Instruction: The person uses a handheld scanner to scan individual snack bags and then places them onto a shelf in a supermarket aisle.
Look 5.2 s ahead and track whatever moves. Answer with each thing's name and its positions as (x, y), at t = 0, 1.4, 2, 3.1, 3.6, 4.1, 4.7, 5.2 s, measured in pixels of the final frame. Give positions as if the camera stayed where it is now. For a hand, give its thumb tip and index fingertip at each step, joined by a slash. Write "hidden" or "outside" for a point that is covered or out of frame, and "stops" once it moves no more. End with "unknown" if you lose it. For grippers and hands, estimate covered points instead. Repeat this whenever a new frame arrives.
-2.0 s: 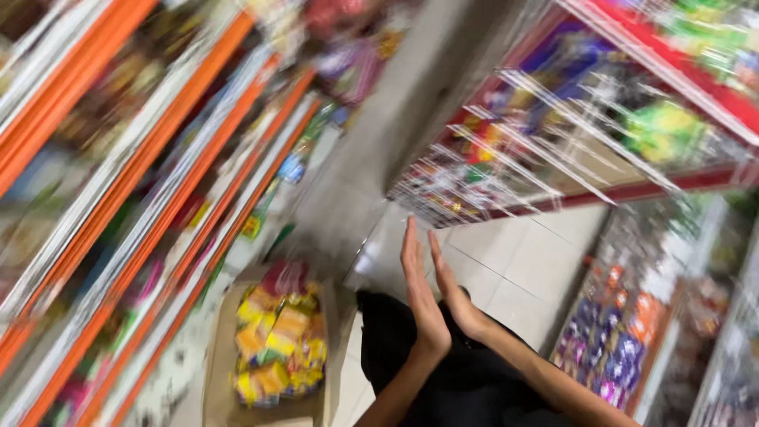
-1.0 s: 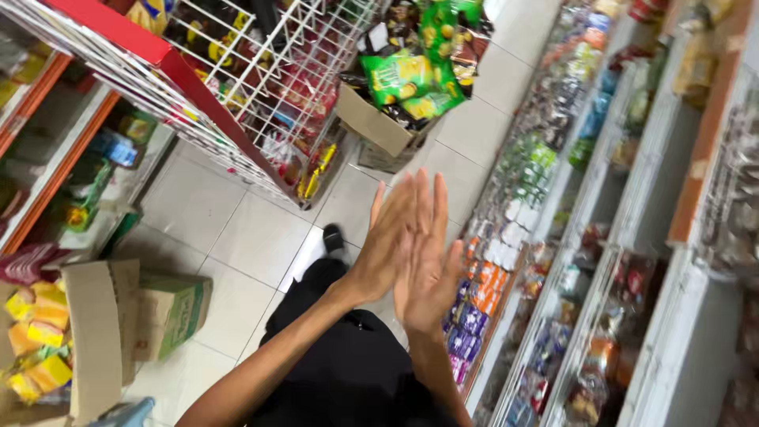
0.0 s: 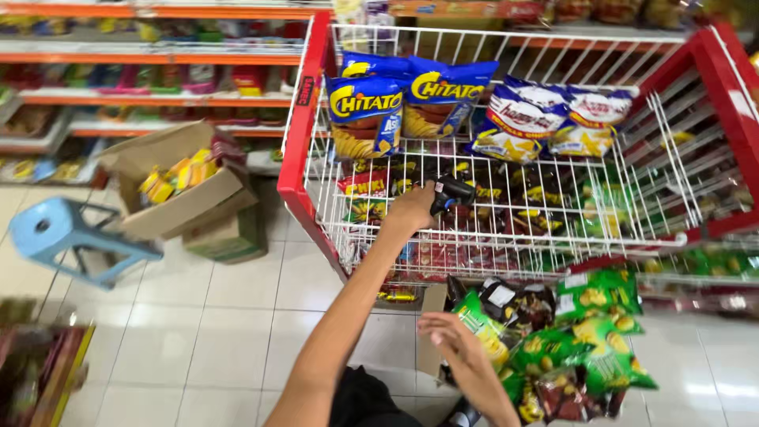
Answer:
black handheld barcode scanner: (452, 193) (558, 416) (589, 404) outside outside outside outside outside
left hand: (428, 221)/(426, 187) outside (518, 401)/(518, 393) outside outside outside outside outside
right hand: (436, 336)/(427, 317) outside outside outside outside outside outside outside

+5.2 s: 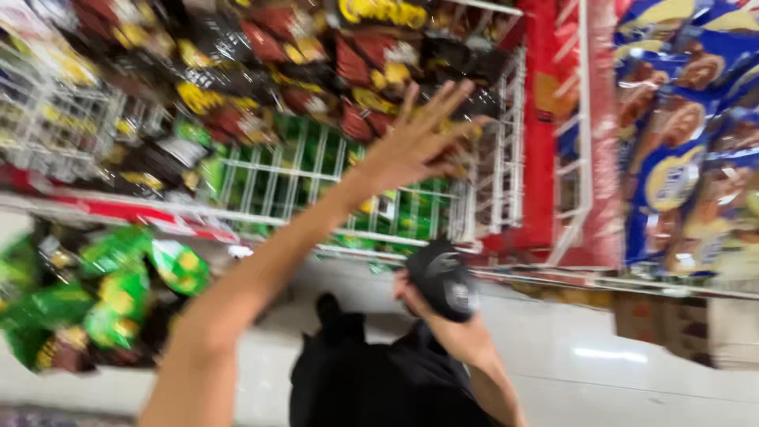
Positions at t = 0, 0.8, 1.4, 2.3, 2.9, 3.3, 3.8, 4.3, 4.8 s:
black handheld barcode scanner: (441, 281) (269, 211) (276, 216) outside (236, 38) (298, 102) (295, 130) (277, 152) (283, 155)
dark brown Chitato bag: (457, 128) (409, 124) stops
dark brown Chitato bag: (163, 161) (170, 133) (90, 50) (94, 21) (137, 13) outside (96, 20) stops
dark brown Chitato bag: hidden hidden (122, 130) (122, 130) (122, 130) (122, 130) (150, 126) (105, 79) (124, 84)
dark brown Chitato bag: outside outside outside outside (141, 15) (262, 112) (250, 119) (269, 118) (266, 109)
left hand: (460, 175)/(490, 115) (184, 169)/(155, 114) (137, 56)/(103, 40) (158, 50)/(141, 34) (166, 77)/(171, 4) (153, 70)/outside (181, 170)/(155, 102) (144, 74)/(93, 56) (194, 131)/(157, 67)
right hand: (404, 290)/(402, 284) (238, 227)/(277, 170) (251, 223)/(270, 209) (169, 6)/outside (248, 56)/outside (319, 132)/(306, 93) (310, 151)/(296, 108) (294, 172)/(282, 136) (293, 171)/(287, 134)

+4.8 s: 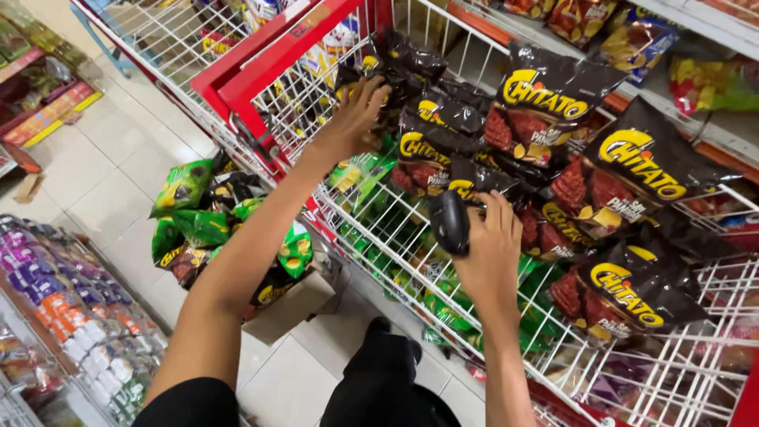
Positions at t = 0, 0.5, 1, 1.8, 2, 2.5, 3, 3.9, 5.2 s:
black handheld barcode scanner: (451, 222) (450, 215) (465, 195) (304, 307) (225, 327) (275, 320) (249, 276) (255, 368) outside
dark brown Chitato bag: (480, 192) (475, 181) (461, 166) hidden hidden hidden (491, 190) stops
green Chitato Lite bag: (202, 227) (202, 227) (202, 227) (202, 227) (202, 227) (186, 214) (180, 279) (166, 290) outside
left hand: (375, 146)/(388, 89) (361, 123)/(418, 99) (413, 192)/(427, 178) (250, 299)/(249, 289) (202, 246)/(189, 227) (179, 214)/(172, 190) (145, 281)/(128, 245) (143, 299)/(167, 287) outside
right hand: (449, 239)/(466, 209) (448, 231)/(465, 208) (465, 222)/(478, 188) (293, 309)/(292, 311) (222, 345)/(224, 325) (271, 334)/(275, 310) (210, 303)/(236, 258) (228, 389)/(246, 397) outside

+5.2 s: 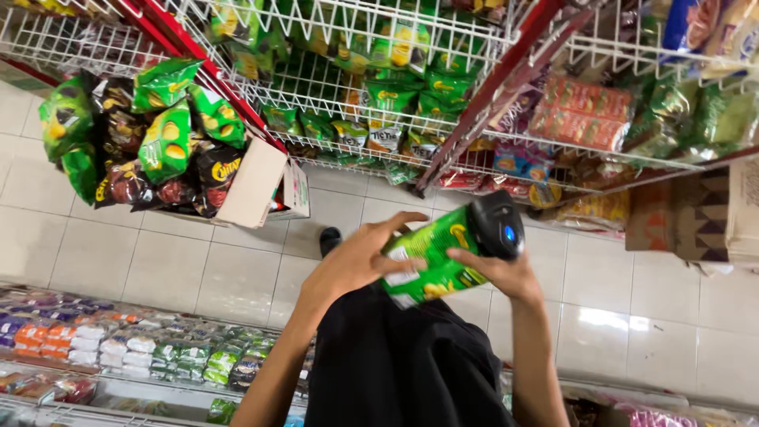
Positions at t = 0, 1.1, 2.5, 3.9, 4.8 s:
black handheld barcode scanner: (497, 225) (332, 150) (238, 176) (322, 164) (372, 227)
green Chitato Lite bag: (166, 142) (166, 142) (165, 152) (258, 165) (373, 181)
left hand: (418, 286)/(429, 226) (299, 82)/(294, 60) (176, 175)/(151, 162) (240, 170)/(238, 138) (357, 190)/(357, 172)
right hand: (447, 257)/(461, 232) (314, 151)/(315, 152) (226, 195)/(235, 195) (283, 179)/(300, 173) (347, 241)/(360, 266)

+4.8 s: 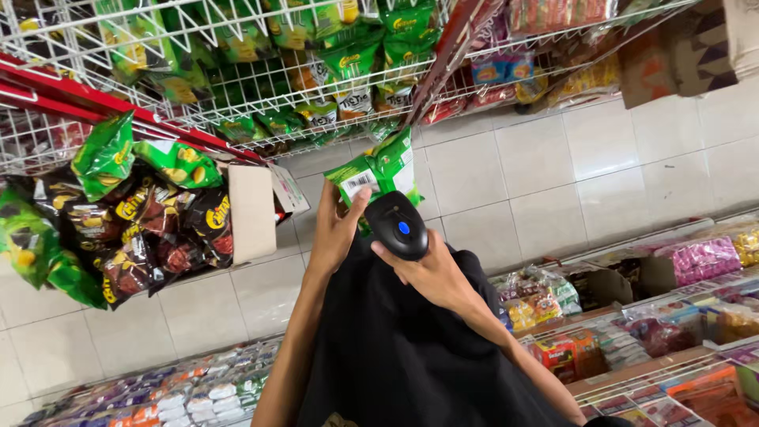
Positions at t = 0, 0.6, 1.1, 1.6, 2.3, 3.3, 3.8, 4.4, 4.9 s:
black handheld barcode scanner: (396, 225) (446, 154) (356, 134) (369, 159) (380, 155) (362, 142) (286, 173) (265, 174) (260, 183)
green Chitato Lite bag: (377, 178) (386, 184) (299, 132) (294, 62) (302, 54) (296, 35) stops
green Chitato Lite bag: (104, 157) (104, 157) (104, 157) (104, 157) (104, 157) (104, 157) (104, 157) (151, 214) (181, 233)
left hand: (365, 194)/(356, 173) (369, 218)/(392, 200) (295, 140)/(293, 140) (296, 70)/(283, 64) (328, 69)/(285, 49) (310, 106)/(302, 93) (176, 177)/(145, 169) (145, 223)/(100, 238) (90, 183)/(130, 160)
right hand: (378, 249)/(400, 269) (423, 180)/(429, 168) (338, 160)/(352, 135) (353, 172)/(367, 168) (361, 161)/(366, 153) (345, 156)/(347, 150) (277, 192)/(276, 187) (256, 204)/(257, 198) (254, 228)/(251, 190)

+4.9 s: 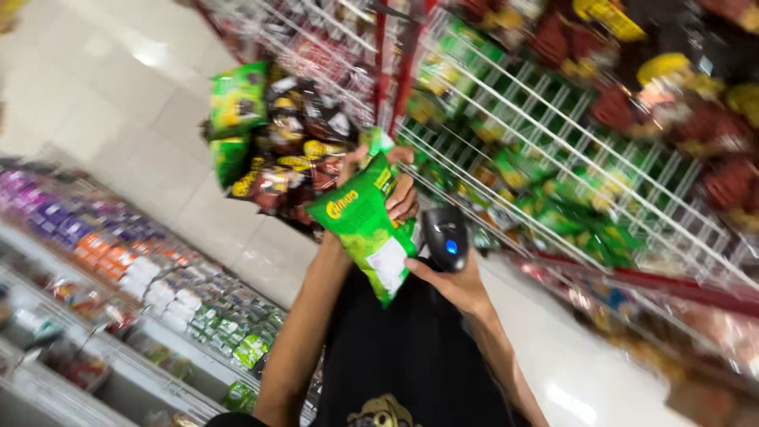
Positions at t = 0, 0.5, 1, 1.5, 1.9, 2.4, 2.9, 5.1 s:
black handheld barcode scanner: (445, 237) (548, 292) (518, 362) (508, 393) (573, 351) (528, 246) (498, 210) (372, 225)
green Chitato Lite bag: (365, 225) (500, 218) (502, 243) (489, 272) (476, 318) (534, 201) (477, 138) hidden
left hand: (361, 152)/(407, 166) (486, 235)/(472, 189) (514, 266)/(487, 199) (491, 278)/(479, 223) (482, 319)/(495, 339) (480, 215)/(472, 178) (478, 135)/(472, 133) (480, 296)/(494, 305)
right hand: (413, 265)/(430, 233) (504, 279)/(519, 286) (498, 359)/(492, 369) (476, 380)/(475, 385) (516, 347)/(544, 335) (522, 233)/(549, 230) (494, 216)/(505, 193) (380, 239)/(369, 223)

